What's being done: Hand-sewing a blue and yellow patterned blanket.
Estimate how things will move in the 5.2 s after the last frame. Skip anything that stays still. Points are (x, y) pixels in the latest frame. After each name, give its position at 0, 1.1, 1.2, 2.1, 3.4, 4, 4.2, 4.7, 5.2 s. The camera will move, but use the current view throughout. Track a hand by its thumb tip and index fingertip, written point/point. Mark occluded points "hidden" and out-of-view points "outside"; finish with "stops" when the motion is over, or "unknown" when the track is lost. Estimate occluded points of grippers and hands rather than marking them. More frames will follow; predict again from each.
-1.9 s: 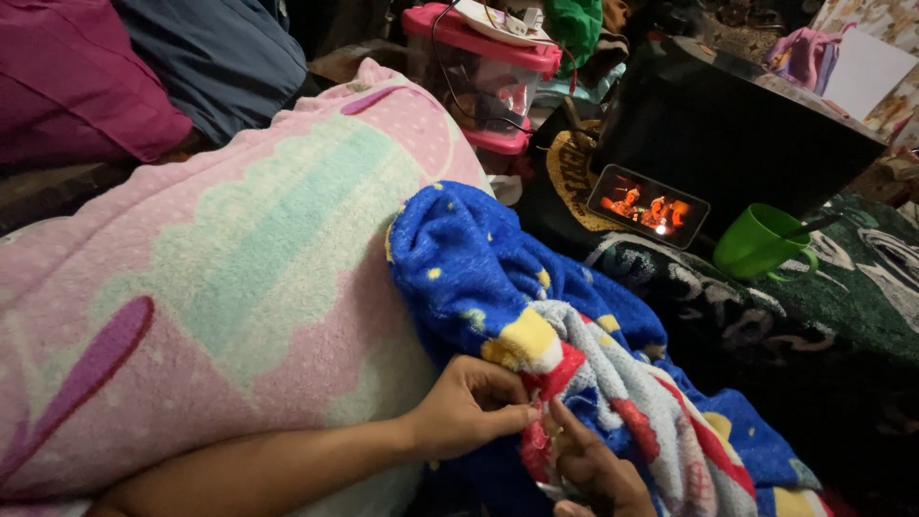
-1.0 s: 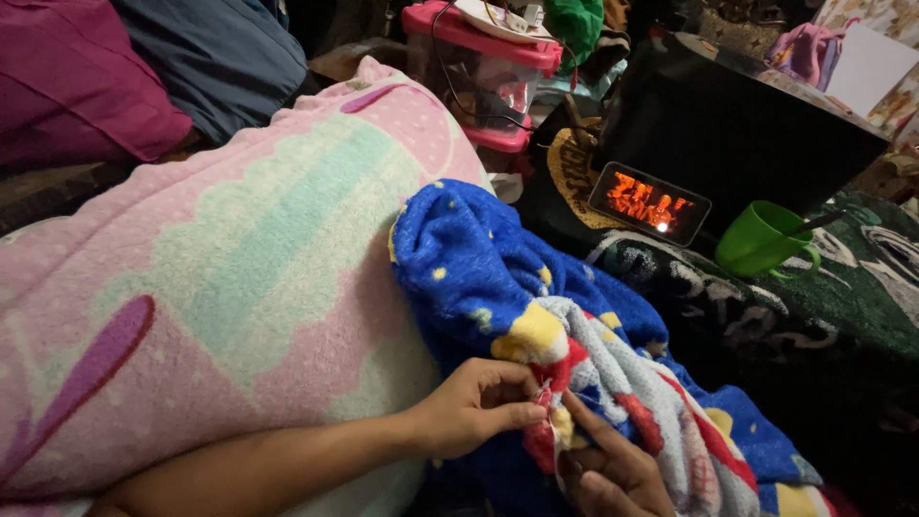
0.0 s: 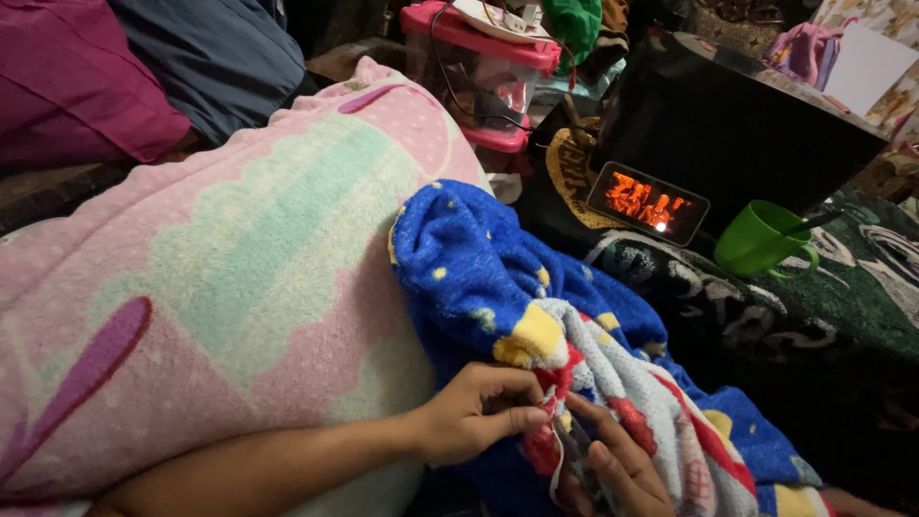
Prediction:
small metal thread snips: (577, 455) (568, 447) (569, 447) (577, 462) (603, 449) (590, 457) (586, 460) (574, 467) (571, 456)
left hand: (547, 417)/(533, 424) (550, 427)/(538, 432) (550, 428)/(536, 432) (547, 427)/(534, 434) (549, 444)/(537, 448) (549, 424)/(527, 436) (549, 420)/(534, 432) stops
right hand: (592, 446)/(561, 396) (570, 454)/(567, 396) (571, 454)/(567, 397) (581, 475)/(572, 407) (567, 446)/(561, 440) (591, 479)/(563, 428) (584, 466)/(570, 412) (580, 480)/(573, 453) (579, 463)/(568, 439)

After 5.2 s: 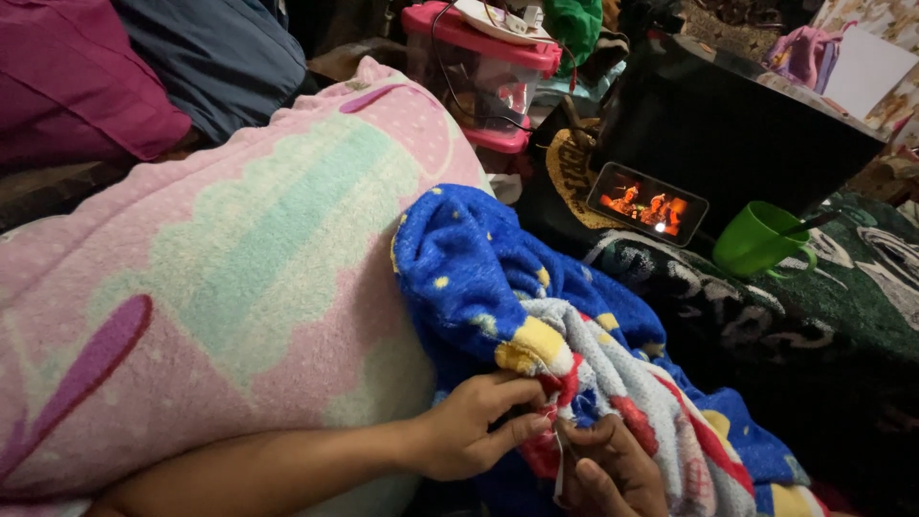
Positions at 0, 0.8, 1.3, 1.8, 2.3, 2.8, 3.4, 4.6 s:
left hand: (546, 423)/(535, 424) (545, 429)/(539, 432) (543, 423)/(528, 434) (542, 423)/(527, 434) (543, 427)/(529, 436) (544, 429)/(533, 436) (542, 422)/(528, 433) (549, 456)/(545, 452)
right hand: (578, 461)/(567, 438) (581, 456)/(578, 446) (598, 472)/(588, 450) (583, 463)/(576, 453) (580, 462)/(575, 454) (572, 462)/(572, 455) (583, 467)/(578, 452) (571, 459)/(574, 450)

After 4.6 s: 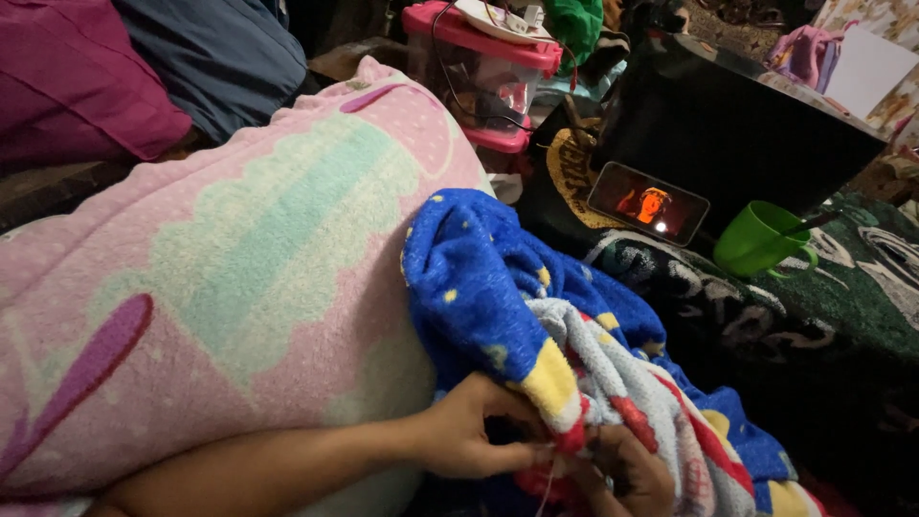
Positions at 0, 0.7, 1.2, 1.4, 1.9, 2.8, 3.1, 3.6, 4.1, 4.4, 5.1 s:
small metal thread snips: hidden hidden (566, 459) (567, 456) (570, 466) (567, 459) (569, 457) (610, 477) (591, 477) (655, 450) (680, 442)
left hand: (549, 456)/(545, 452) (541, 423)/(538, 422) (542, 427)/(541, 423) (543, 431)/(545, 428) (547, 442)/(546, 442) (549, 443)/(546, 439) (545, 441)/(547, 437) (538, 430)/(555, 416) (553, 438)/(524, 416) (548, 408)/(508, 420) (538, 387)/(534, 374)
right hand: (571, 459)/(574, 450) (593, 506)/(558, 465) (574, 472)/(559, 428) (575, 468)/(558, 428) (583, 480)/(561, 440) (570, 468)/(564, 442) (576, 463)/(569, 439) (543, 480)/(594, 428) (535, 495)/(584, 440) (612, 449)/(624, 428) (637, 441)/(659, 416)

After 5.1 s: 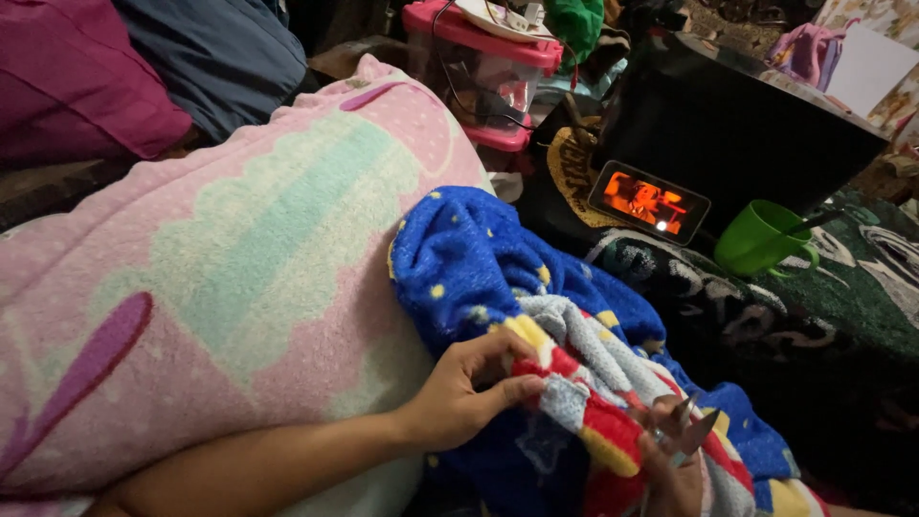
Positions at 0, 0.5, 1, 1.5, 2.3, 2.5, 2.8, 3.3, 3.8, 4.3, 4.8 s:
small metal thread snips: (681, 441) (660, 453) (635, 468) (606, 485) hidden hidden hidden hidden (593, 485) (586, 485) (601, 476)
left hand: (539, 384)/(535, 372) (535, 392)/(520, 330) (508, 396)/(541, 348) (548, 416)/(549, 341) (524, 417)/(556, 380) (527, 388)/(537, 394) (522, 384)/(536, 402) (548, 417)/(529, 406) (547, 427)/(537, 426) (547, 431)/(534, 430) (536, 415)/(512, 425)
right hand: (637, 439)/(660, 414) (568, 508)/(552, 477) (597, 506)/(591, 476) (581, 451)/(573, 439) (575, 479)/(570, 444) (595, 447)/(594, 438) (589, 438)/(584, 439) (555, 475)/(545, 434) (584, 449)/(568, 423) (572, 468)/(555, 432) (584, 453)/(568, 413)

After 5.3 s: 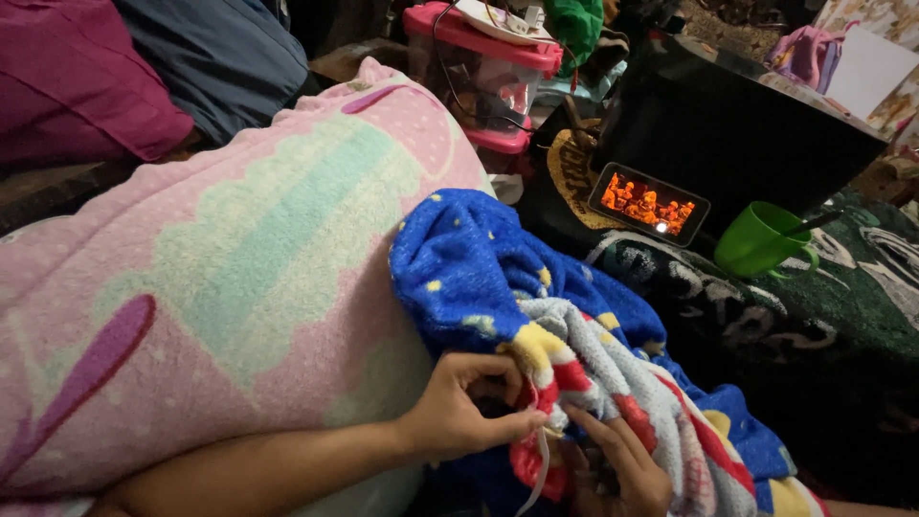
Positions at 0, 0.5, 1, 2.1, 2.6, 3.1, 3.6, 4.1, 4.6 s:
small metal thread snips: (603, 477) (618, 475) (620, 476) (610, 478) (608, 476) (603, 459) (598, 445) (564, 460) (563, 456)
left hand: (547, 418)/(501, 412) (548, 431)/(525, 427) (542, 440)/(524, 433) (545, 405)/(518, 407) (543, 405)/(516, 406) (550, 425)/(531, 424) (546, 412)/(526, 414) (542, 413)/(532, 420) (543, 416)/(534, 420)
right hand: (568, 439)/(567, 409) (591, 435)/(583, 418) (586, 437)/(580, 425) (575, 449)/(572, 422) (582, 459)/(572, 421) (575, 509)/(541, 452) (614, 437)/(586, 408) (577, 466)/(550, 436) (574, 464)/(548, 434)

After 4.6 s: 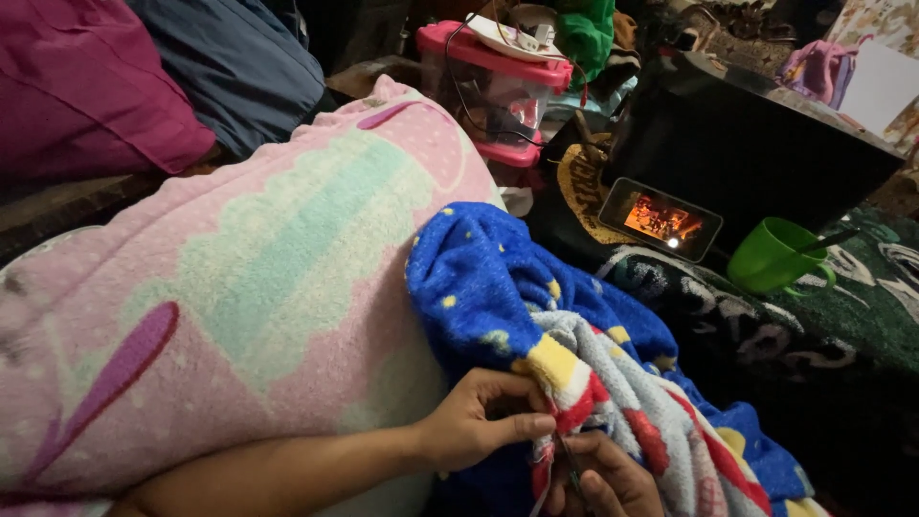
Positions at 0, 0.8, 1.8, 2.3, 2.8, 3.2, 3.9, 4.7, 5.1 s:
small metal thread snips: (572, 467) (565, 463) (564, 480) (563, 489) (560, 490) (567, 479) (576, 459) stops
right hand: (583, 475)/(557, 445) (569, 465)/(556, 451) (593, 491)/(563, 448) (568, 488)/(565, 411) (561, 492)/(560, 404) (576, 479)/(572, 397) (588, 467)/(575, 406) stops

